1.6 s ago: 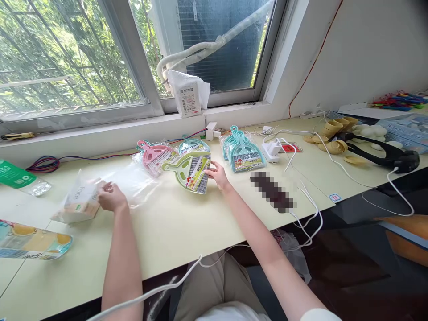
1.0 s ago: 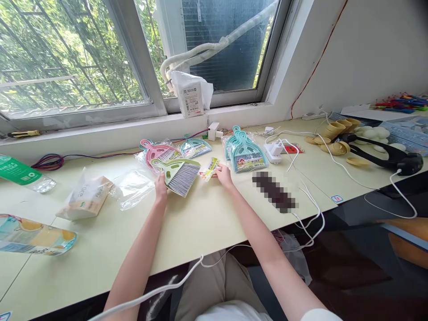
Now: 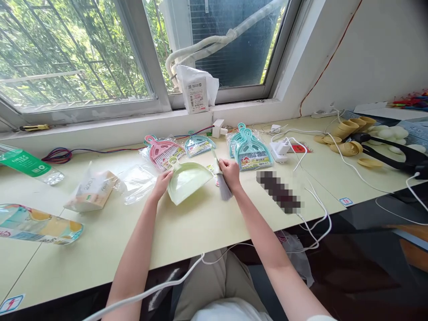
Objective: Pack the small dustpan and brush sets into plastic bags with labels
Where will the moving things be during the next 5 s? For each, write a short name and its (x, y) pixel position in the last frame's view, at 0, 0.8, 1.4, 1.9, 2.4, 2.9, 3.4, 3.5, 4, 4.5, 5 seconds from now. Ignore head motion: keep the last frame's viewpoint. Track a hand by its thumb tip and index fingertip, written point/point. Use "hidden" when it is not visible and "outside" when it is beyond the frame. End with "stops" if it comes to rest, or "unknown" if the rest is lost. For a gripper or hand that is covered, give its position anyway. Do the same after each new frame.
green dustpan: (187, 181) (184, 184) (200, 191) (199, 192) (198, 185) (181, 172) (184, 172) (184, 172) (180, 172) (193, 172) (197, 173)
green brush with grey bristles: (221, 179) (207, 184) (199, 189) (199, 190) (198, 185) (181, 171) (183, 171) (184, 171) (180, 171) (192, 168) (195, 170)
colourful paper label: (212, 169) hidden hidden hidden hidden (213, 177) (215, 181) (215, 182) (219, 194) (200, 180) (202, 182)
left hand: (177, 172)/(177, 177) (178, 171)/(178, 170) (194, 177)/(197, 174) (194, 178)/(198, 178) (191, 179)/(194, 178) (176, 172)/(174, 167) (179, 173)/(176, 166) (179, 173)/(176, 165) (176, 172)/(170, 166) (192, 177)/(187, 166) (196, 182)/(192, 168)
right hand: (219, 161)/(215, 171) (210, 168)/(210, 168) (202, 176)/(202, 174) (200, 177)/(203, 177) (205, 168)/(204, 170) (209, 176)/(208, 170) (214, 181)/(209, 173) (211, 181)/(208, 175) (206, 181)/(207, 180) (209, 166)/(212, 170) (210, 167)/(213, 169)

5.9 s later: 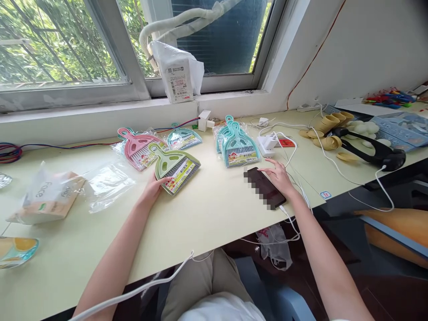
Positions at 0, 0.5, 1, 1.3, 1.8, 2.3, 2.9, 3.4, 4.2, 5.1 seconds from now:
green dustpan: (175, 169) (174, 169) (166, 166) (169, 167) (175, 165) (178, 163) (176, 171) (171, 176) (171, 168) (180, 159)
green brush with grey bristles: (173, 166) (172, 165) (164, 163) (167, 163) (173, 162) (176, 160) (173, 169) (169, 173) (168, 165) (178, 157)
colourful paper label: (180, 177) (179, 176) (175, 172) (176, 174) (179, 171) (182, 168) (183, 174) (179, 178) (178, 174) (187, 166)
clear plastic bag: (110, 185) (110, 185) (110, 185) (110, 185) (103, 184) (74, 179) (142, 155) (145, 158) (157, 152) (178, 153)
left hand: (173, 178)/(167, 165) (172, 178)/(167, 165) (166, 177)/(160, 163) (166, 176)/(160, 162) (139, 172)/(119, 165) (115, 178)/(115, 165) (140, 182)/(144, 161) (149, 183)/(157, 161) (145, 168)/(146, 159) (174, 174)/(152, 162)
right hand: (266, 170)/(259, 169) (266, 168)/(259, 168) (174, 171)/(176, 169) (176, 171)/(177, 171) (179, 168)/(182, 170) (182, 167)/(185, 167) (183, 173)/(185, 170) (178, 178)/(180, 174) (177, 175)/(178, 172) (184, 169)/(187, 167)

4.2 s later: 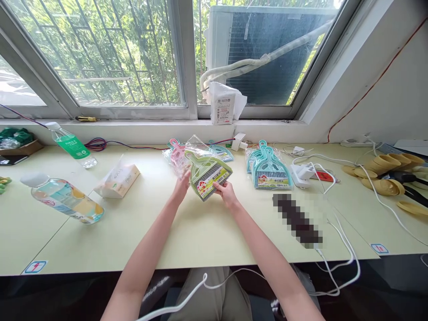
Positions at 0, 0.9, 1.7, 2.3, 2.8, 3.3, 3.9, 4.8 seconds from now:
green dustpan: (209, 176) (217, 170) (209, 174) (207, 181) (215, 175) (217, 174) (218, 173) (199, 172)
green brush with grey bristles: (207, 173) (216, 167) (209, 172) (207, 178) (215, 172) (216, 171) (217, 170) (198, 169)
colourful paper label: (213, 182) (222, 177) (214, 181) (213, 185) (222, 177) (224, 177) (221, 178) (201, 179)
clear plastic bag: (199, 160) (216, 165) (206, 171) (204, 178) (214, 171) (216, 170) (219, 172) (200, 174)
left hand: (191, 171)/(190, 164) (211, 181)/(194, 168) (202, 183)/(204, 179) (209, 184)/(215, 173) (214, 186)/(219, 174) (214, 189)/(222, 178) (215, 182)/(213, 175) (190, 175)/(192, 173)
right hand: (214, 182)/(213, 180) (219, 179)/(220, 178) (208, 184)/(211, 183) (206, 187)/(210, 187) (213, 182)/(216, 181) (216, 180)/(219, 181) (220, 178)/(222, 179) (220, 185)/(215, 175)

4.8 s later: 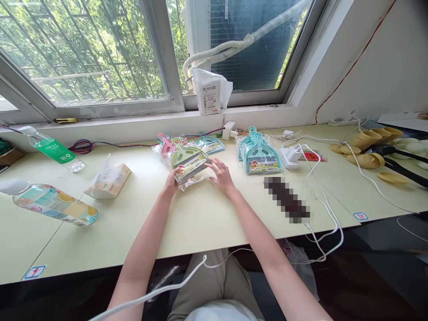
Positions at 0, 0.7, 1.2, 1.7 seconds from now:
green dustpan: (189, 164) (199, 166) (208, 161) (214, 163)
green brush with grey bristles: (188, 161) (199, 163) (208, 158) (214, 161)
colourful paper label: (192, 171) (202, 173) (208, 167) (214, 171)
clear plastic bag: (189, 166) (199, 166) (208, 161) (214, 163)
left hand: (181, 168)/(183, 166) (193, 180)/(195, 173) (203, 181)/(189, 159) (206, 173)/(202, 172)
right hand: (211, 174)/(205, 165) (213, 168)/(212, 167) (223, 167)/(225, 159) (229, 168)/(229, 157)

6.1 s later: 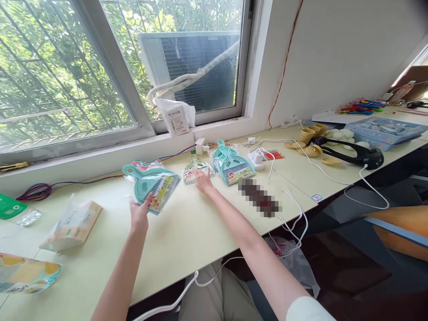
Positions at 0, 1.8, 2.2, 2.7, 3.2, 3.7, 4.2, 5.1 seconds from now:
teal dustpan: (153, 185) (178, 194) (175, 199) (173, 204) (166, 204) (168, 216) (165, 211) (170, 217)
teal brush with blue bristles: (152, 184) (176, 193) (173, 198) (173, 204) (188, 194) (202, 204) (208, 213) (170, 214)
colourful paper label: (162, 193) (185, 201) (182, 205) (196, 206) (211, 208) stops
clear plastic bag: (152, 184) (116, 205) stops
left hand: (154, 194)/(143, 190) (122, 205)/(135, 204) (158, 199)/(164, 193) (152, 198)/(163, 195) (150, 197)/(157, 195) (156, 207)/(154, 208) (151, 204)/(153, 205) (163, 205)/(169, 198)
right hand: (198, 178)/(190, 173) (189, 194)/(191, 188) (185, 197)/(186, 191) (193, 194)/(194, 189) (187, 184)/(182, 191) (206, 192)/(204, 190) (206, 202)/(206, 199) (169, 199)/(168, 190)

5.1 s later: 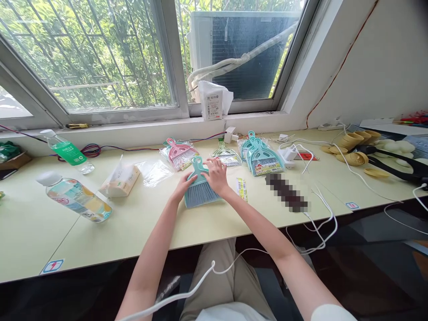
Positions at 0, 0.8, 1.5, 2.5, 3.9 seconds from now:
teal dustpan: (201, 188) (205, 191) (196, 172) (198, 172) (201, 175)
teal brush with blue bristles: (201, 185) (204, 189) (195, 172) (196, 170) (199, 173)
colourful paper label: (242, 189) (242, 189) (242, 200) (201, 178) (207, 179)
clear plastic bag: (156, 171) (156, 171) (156, 171) (156, 171) (150, 177)
left hand: (198, 176)/(200, 173) (201, 178)/(203, 179) (191, 175)/(189, 172) (198, 180)/(194, 170) (165, 185)/(168, 182)
right hand: (202, 172)/(202, 165) (198, 175)/(205, 177) (241, 188)/(238, 180) (209, 169)/(216, 162) (208, 175)/(209, 173)

